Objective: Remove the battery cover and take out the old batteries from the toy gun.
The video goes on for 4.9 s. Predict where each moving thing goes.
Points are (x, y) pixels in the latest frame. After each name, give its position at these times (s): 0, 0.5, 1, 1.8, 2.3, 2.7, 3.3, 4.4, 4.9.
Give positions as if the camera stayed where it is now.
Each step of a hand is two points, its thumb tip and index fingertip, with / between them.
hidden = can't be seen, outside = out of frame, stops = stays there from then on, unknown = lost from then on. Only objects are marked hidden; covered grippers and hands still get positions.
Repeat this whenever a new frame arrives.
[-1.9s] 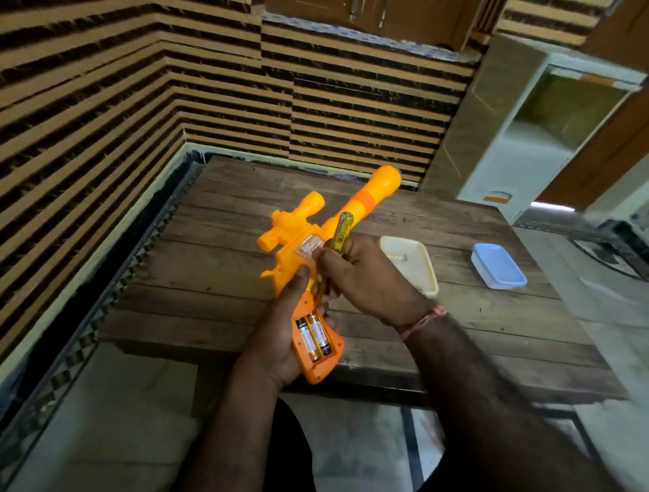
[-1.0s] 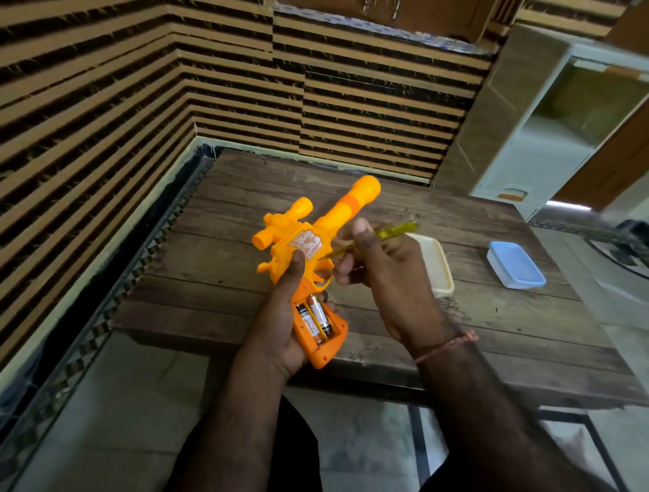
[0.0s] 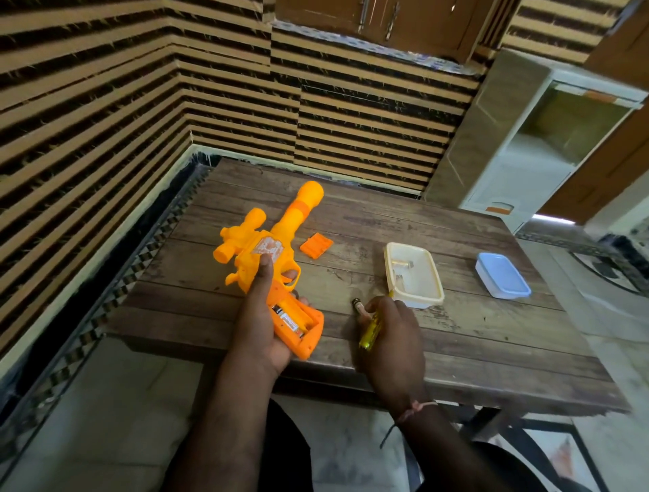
orange toy gun: (268, 254) (288, 245) (299, 247) (297, 249) (308, 252) (315, 256) (304, 256) (302, 256) (276, 252)
yellow screwdriver: (373, 326) (377, 319) (351, 311) (343, 297) (342, 262) (347, 256) (323, 347) (310, 339) (395, 325)
AA battery: (288, 320) (296, 325) (299, 329) (299, 329) (304, 336) (309, 339) (301, 327) hidden hidden
left hand: (267, 258)/(296, 272) (279, 247)/(318, 260) (282, 258)/(347, 280) (283, 257)/(327, 273) (295, 260)/(335, 283) (302, 262)/(334, 287) (285, 255)/(332, 277) (292, 259)/(341, 280) (262, 254)/(301, 264)
right hand: (356, 333)/(364, 315) (343, 300)/(324, 303) (314, 300)/(304, 307) (314, 297)/(306, 303) (315, 262)/(312, 289) (322, 256)/(318, 288) (316, 346)/(292, 305) (295, 335)/(289, 316) (373, 311)/(387, 307)

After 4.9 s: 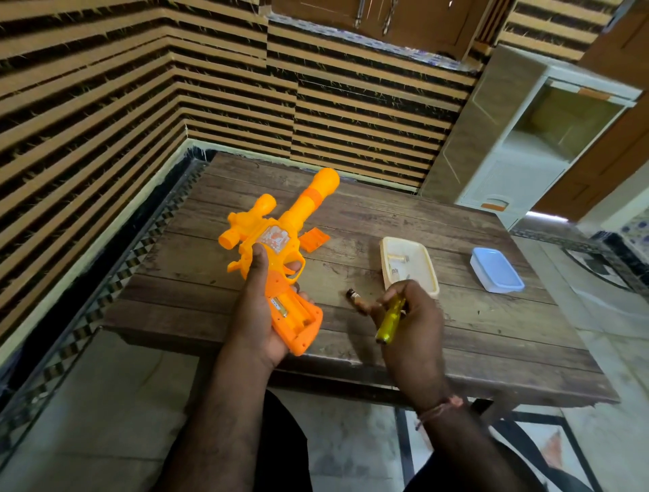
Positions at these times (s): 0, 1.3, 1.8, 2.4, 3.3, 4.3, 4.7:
orange toy gun: (273, 244) (290, 239) (294, 240) (289, 239) (290, 239) (302, 242) (308, 244)
yellow screwdriver: (391, 317) (342, 365) (339, 318) (338, 314) (341, 323) (352, 288) (337, 244)
AA battery: (279, 307) (292, 316) (293, 318) (291, 318) (292, 320) (298, 323) (302, 327)
left hand: (258, 246)/(297, 257) (264, 247)/(318, 266) (273, 240)/(316, 259) (266, 245)/(319, 264) (268, 250)/(318, 267) (279, 250)/(329, 262) (279, 251)/(322, 250)
right hand: (369, 304)/(383, 300) (312, 331)/(306, 309) (306, 311)/(313, 308) (304, 307)/(308, 303) (310, 314)/(311, 303) (320, 278)/(318, 299) (313, 235)/(320, 279)

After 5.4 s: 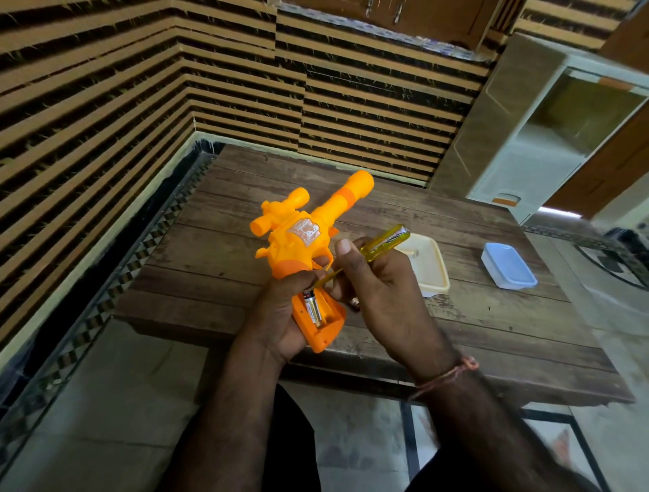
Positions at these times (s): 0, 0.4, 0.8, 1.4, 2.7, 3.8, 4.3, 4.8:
orange toy gun: (303, 237) (295, 235) (287, 231) (294, 226) (248, 219) (229, 230) (228, 231) (222, 227)
yellow screwdriver: (369, 252) (339, 314) (402, 273) (363, 296) (413, 274) (337, 267) (349, 267) (333, 266)
AA battery: (313, 308) (312, 298) (372, 257) hidden (372, 294) stops
left hand: (327, 264)/(326, 250) (328, 262)/(321, 267) (303, 246)/(314, 247) (269, 239)/(313, 243) (249, 236)/(284, 231) (239, 236)/(252, 240) (232, 233)/(252, 240) (230, 234)/(246, 237)
right hand: (343, 239)/(333, 279) (305, 308)/(318, 295) (368, 268)/(382, 256) (354, 300)/(356, 277) (389, 261)/(382, 297) (328, 273)/(340, 264) (340, 273)/(350, 264) (323, 273)/(338, 267)

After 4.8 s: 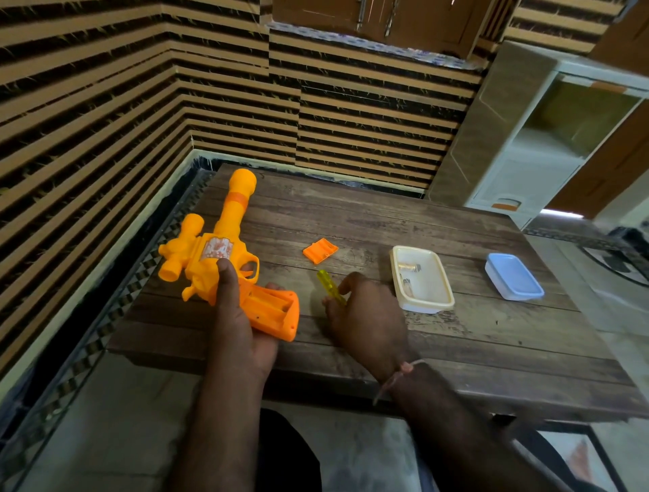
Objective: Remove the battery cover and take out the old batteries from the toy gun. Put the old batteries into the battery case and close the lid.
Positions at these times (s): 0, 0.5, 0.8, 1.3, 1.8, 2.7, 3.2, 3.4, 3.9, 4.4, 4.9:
orange toy gun: (217, 254) (214, 251) (212, 251) (221, 251) (222, 252) (221, 256) (219, 269) stops
yellow screwdriver: (333, 289) (307, 280) (305, 277) (314, 290) stops
pale blue plastic box: (512, 280) (512, 280) (512, 280) (512, 280) (512, 280) (512, 280) (512, 280) (512, 280) (512, 280) (506, 274) (362, 317)
translucent blue lid: (515, 275) (515, 275) (515, 275) (515, 275) (515, 275) (515, 275) (515, 275) (515, 275) (515, 275) (509, 269) (366, 313)
left hand: (225, 261)/(243, 261) (220, 261)/(240, 261) (220, 262)/(237, 258) (232, 260)/(266, 261) (233, 262)/(258, 266) (232, 268)/(231, 272) (203, 291)/(177, 295) (216, 282)/(190, 277) (321, 269)/(313, 250) (364, 273)/(373, 259) (336, 282)/(381, 294)
right hand: (323, 295)/(338, 288) (310, 282)/(319, 278) (308, 276)/(322, 277) (274, 333)/(265, 285) (274, 326)/(275, 286) (271, 321)/(276, 278) (277, 327)/(275, 286) (279, 328)/(278, 291) (430, 279)/(439, 263) (489, 282)/(520, 272) (355, 342)/(371, 308)

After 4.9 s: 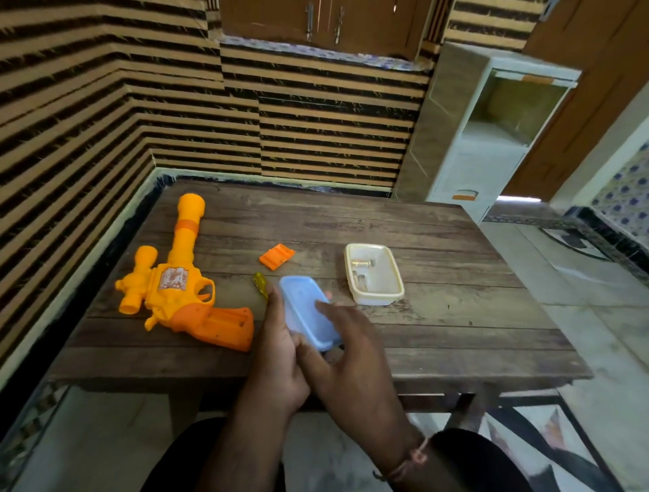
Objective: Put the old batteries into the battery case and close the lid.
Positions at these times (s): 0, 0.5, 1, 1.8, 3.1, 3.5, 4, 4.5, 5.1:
pale blue plastic box: (306, 314) (310, 337) (307, 331) (323, 334) (435, 304) (429, 316) (392, 345) (339, 327) (307, 313)
translucent blue lid: (310, 310) (315, 333) (317, 321) (336, 316) (444, 303) (442, 292) (436, 310) (451, 331) (426, 324)
left hand: (281, 284)/(328, 290) (278, 289)/(314, 307) (278, 279)/(309, 293) (290, 282)/(310, 293) (409, 263)/(399, 266) (431, 298)/(398, 272) (366, 336)/(369, 297) (296, 295)/(327, 290) (274, 287)/(307, 282)
right hand: (298, 339)/(316, 305) (306, 360)/(317, 323) (335, 338)/(324, 311) (361, 318)/(355, 346) (440, 309)/(428, 319) (440, 305)/(422, 309) (458, 304)/(436, 306) (475, 339)/(480, 327) (421, 315)/(429, 309)

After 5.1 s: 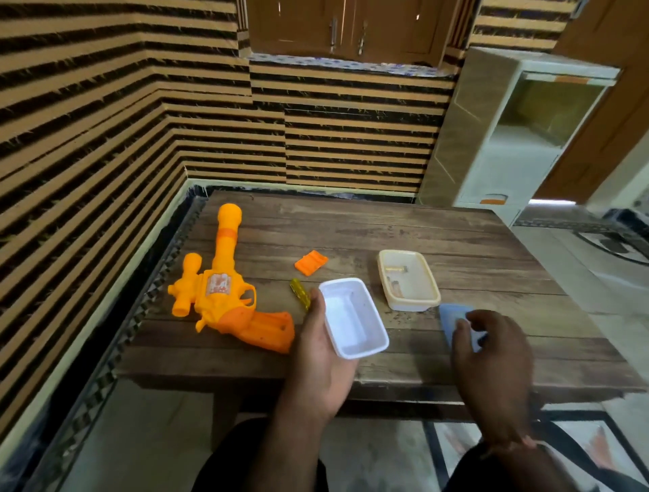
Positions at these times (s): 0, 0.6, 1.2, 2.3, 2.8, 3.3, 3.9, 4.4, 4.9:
AA battery: (354, 318) (354, 318) hidden (322, 322) (327, 324) (342, 327) (338, 327) hidden hidden
AA battery: (343, 322) (343, 322) hidden (311, 326) (317, 330) (332, 331) (329, 332) hidden hidden
AA battery: (365, 316) (365, 316) hidden (329, 303) (337, 305) hidden hidden hidden hidden
pale blue plastic box: (353, 318) (296, 303) (306, 308) (323, 310) (331, 313) (338, 312) (337, 318) (338, 321) (338, 323)
translucent blue lid: (459, 325) (459, 325) (459, 325) (465, 327) (462, 301) (340, 305) (337, 313) (339, 318) (339, 321)
left hand: (317, 292)/(345, 288) (263, 284)/(288, 270) (272, 285)/(298, 275) (289, 289)/(322, 280) (297, 291)/(330, 282) (311, 291)/(347, 283) (311, 295)/(345, 287) (337, 299)/(340, 292) (338, 299)/(344, 292)
right hand: (461, 322)/(468, 316) (354, 324)/(359, 299) (340, 317)/(348, 306) (439, 340)/(460, 337) (500, 303)/(482, 310) (365, 303)/(364, 306) (349, 314)/(355, 320) (367, 311)/(366, 315) (369, 314)/(365, 316)

